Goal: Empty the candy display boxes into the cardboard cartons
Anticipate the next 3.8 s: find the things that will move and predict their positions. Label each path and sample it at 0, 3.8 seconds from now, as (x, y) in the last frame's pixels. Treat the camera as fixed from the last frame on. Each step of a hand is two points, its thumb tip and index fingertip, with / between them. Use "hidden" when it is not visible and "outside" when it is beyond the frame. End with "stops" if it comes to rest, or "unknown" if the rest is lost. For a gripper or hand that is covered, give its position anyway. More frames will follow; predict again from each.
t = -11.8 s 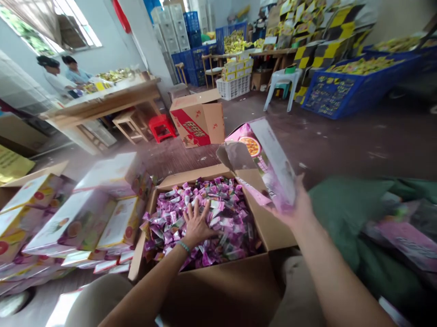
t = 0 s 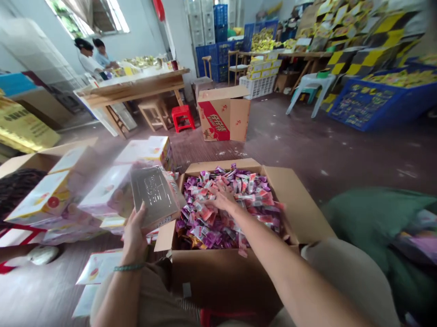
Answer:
plastic-wrapped pink candy box with gray base: (156, 196) (163, 189)
left hand: (147, 204)/(145, 198) (154, 199)/(164, 194)
right hand: (202, 200)/(208, 186) outside

